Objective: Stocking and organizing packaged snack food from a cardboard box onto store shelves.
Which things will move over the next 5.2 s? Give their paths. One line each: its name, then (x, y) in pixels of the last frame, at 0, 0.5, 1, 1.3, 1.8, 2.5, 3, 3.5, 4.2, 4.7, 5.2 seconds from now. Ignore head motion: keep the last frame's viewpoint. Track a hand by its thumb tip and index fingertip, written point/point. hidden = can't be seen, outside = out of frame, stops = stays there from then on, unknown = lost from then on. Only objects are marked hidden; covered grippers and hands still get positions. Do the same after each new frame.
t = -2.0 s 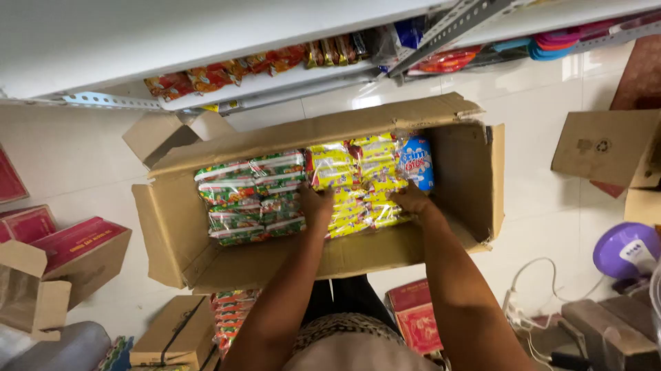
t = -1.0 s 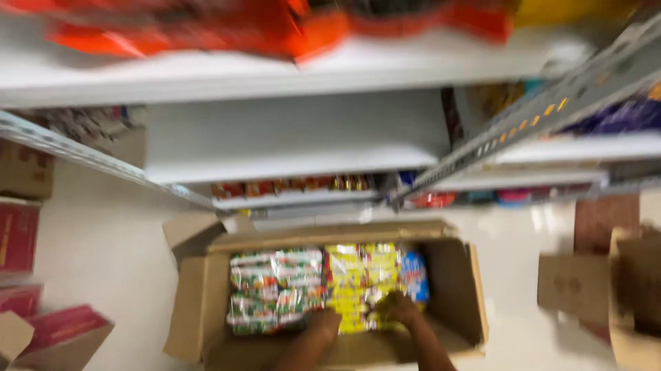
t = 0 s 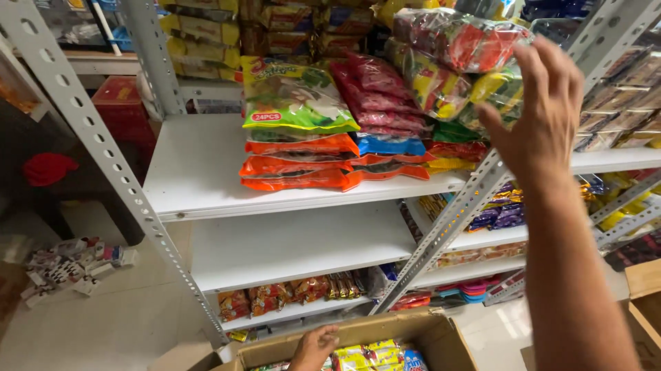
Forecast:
red and white snack multipack: (460, 39) (452, 35) (448, 28) (451, 32) (438, 39) (424, 59) (385, 196) (384, 227) (340, 286) (313, 360) (367, 357)
left hand: (337, 342)/(337, 329) (327, 337)/(329, 326) (379, 210)/(384, 192) (426, 92)/(437, 85) (434, 24)/(426, 30) (417, 19)/(429, 23) (401, 254)/(378, 191) (382, 288)/(366, 220) (354, 280)/(358, 232) (310, 335)/(320, 306) (359, 347)/(371, 343)
right hand: (486, 110)/(528, 55) (465, 85)/(487, 2) (483, 69)/(494, 33) (493, 76)/(499, 54) (489, 83)/(496, 51) (478, 56)/(468, 23) (399, 222)/(403, 177) (430, 216)/(403, 187) (353, 292)/(352, 234) (319, 326)/(320, 280) outside/(418, 364)

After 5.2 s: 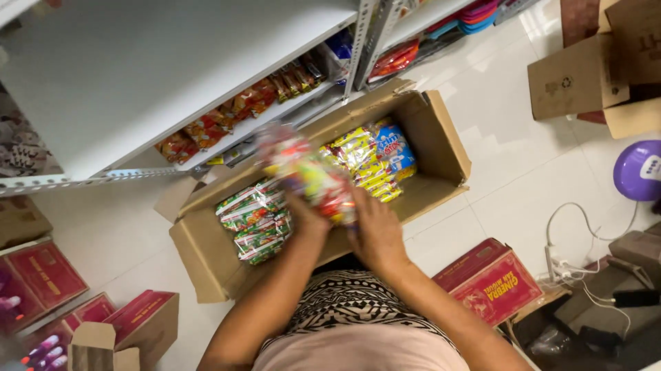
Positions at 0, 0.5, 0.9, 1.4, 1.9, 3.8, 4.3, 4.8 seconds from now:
red and white snack multipack: (308, 177) (381, 140) (388, 156) (382, 164) (385, 159) hidden hidden hidden
left hand: (292, 173)/(312, 158) (372, 149)/(346, 127) (393, 137)/(385, 130) (376, 148)/(355, 162) (380, 162)/(376, 134) unknown
right hand: (351, 229)/(354, 184) (416, 173)/(422, 140) (405, 180)/(410, 160) (393, 185)/(394, 158) (392, 196)/(387, 162) unknown

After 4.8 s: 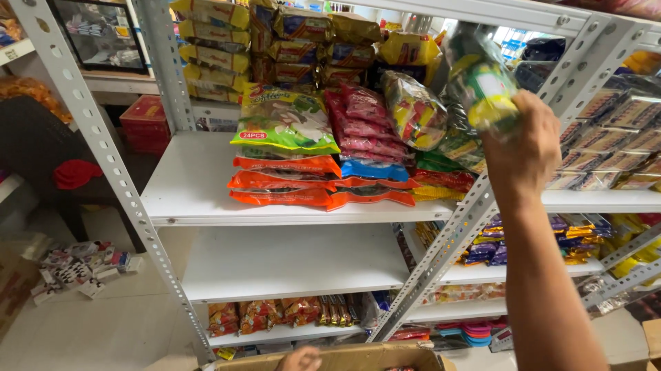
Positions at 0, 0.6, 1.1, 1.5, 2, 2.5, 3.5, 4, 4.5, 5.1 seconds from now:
green and yellow snack multipack: (482, 85) (393, 266) (341, 288) (313, 314) (267, 314) (292, 330) outside outside outside outside
right hand: (487, 127)/(514, 104) (377, 358)/(378, 337) (336, 284)/(337, 246) (331, 326)/(329, 283) outside/(284, 333) (317, 320)/(310, 301) outside outside outside (384, 325)/(380, 316)

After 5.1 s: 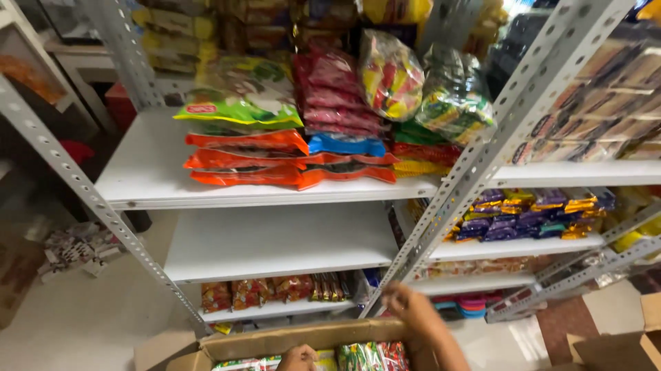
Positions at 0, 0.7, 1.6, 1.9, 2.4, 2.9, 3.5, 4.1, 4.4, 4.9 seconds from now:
green and yellow snack multipack: (454, 95) (435, 75) (498, 86) (440, 237) (291, 279) (256, 311) (243, 325) (251, 315) (250, 315) (274, 302)
left hand: (315, 355)/(318, 356) (307, 335)/(308, 331) (312, 326)/(315, 319) (320, 298)/(344, 271) (298, 291)/(301, 278) (264, 310)/(275, 297) (249, 316)/(286, 310) (249, 293)/(244, 261) (260, 273)/(255, 261) (262, 292)/(260, 269)
right hand: (386, 300)/(383, 290) (422, 132)/(438, 75) (509, 154)/(541, 151) (477, 315)/(484, 301) (360, 331)/(370, 313) (275, 292)/(274, 253) (301, 278)/(281, 283) (295, 284)/(302, 266) (294, 289)/(301, 268) (310, 275)/(312, 266)

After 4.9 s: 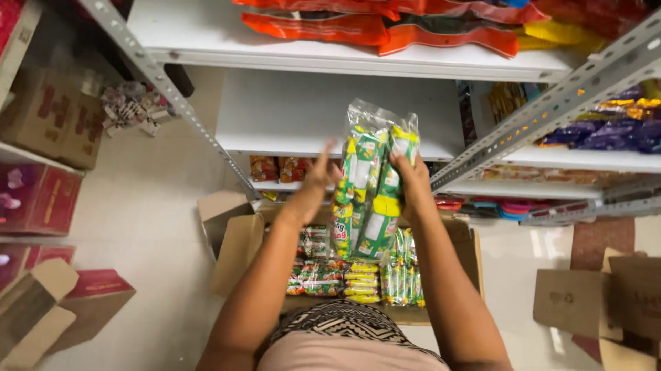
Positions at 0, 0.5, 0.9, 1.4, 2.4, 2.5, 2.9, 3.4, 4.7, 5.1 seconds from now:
green and yellow snack multipack: (372, 185) (420, 141) (438, 182) (398, 239) (399, 215) (398, 214) (355, 279) stops
yellow, red and green snack multipack: outside outside outside outside outside outside outside outside outside (564, 66)
left hand: (339, 168)/(334, 143) (364, 192)/(360, 184) (383, 242)/(385, 238) (364, 267)/(355, 269) (352, 256)/(345, 251) (354, 255)/(345, 249) (355, 278)/(340, 276) (360, 190)/(360, 188) outside (505, 105)/(496, 50)
right hand: (393, 157)/(392, 148) (363, 220)/(376, 191) (408, 241)/(415, 223) (382, 264)/(389, 263) (371, 263)/(375, 253) (368, 270)/(370, 270) (381, 263)/(383, 264) outside (556, 47)/(593, 1) (489, 130)/(554, 71)

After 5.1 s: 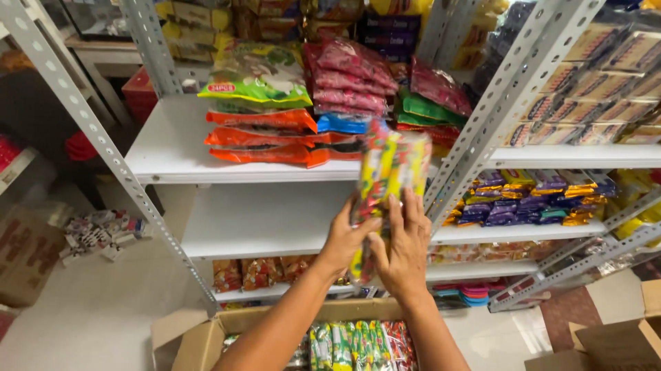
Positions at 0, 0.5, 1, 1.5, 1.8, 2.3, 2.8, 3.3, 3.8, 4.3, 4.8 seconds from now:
yellow, red and green snack multipack: (390, 196) (332, 268) (273, 289) (235, 308) (243, 286) (287, 317) (294, 329) (271, 319) (272, 310) (280, 312) (306, 311)
left hand: (378, 220)/(367, 188) (321, 279)/(312, 255) (242, 301)/(288, 285) (205, 296)/(258, 282) (230, 291)/(266, 287) (288, 325)/(289, 317) (288, 337)/(291, 323) (277, 338)/(296, 335) (253, 309)/(282, 299) (285, 331)/(281, 281) (281, 315)/(283, 284)
right hand: (369, 237)/(391, 198) (341, 278)/(351, 246) (257, 341)/(266, 293) outside/(221, 340) (309, 335)/(319, 309) (294, 339)/(311, 319) (304, 320)/(309, 315) (284, 332)/(298, 310) (303, 347)/(292, 326) (298, 300)/(319, 275) (326, 309)/(328, 295)

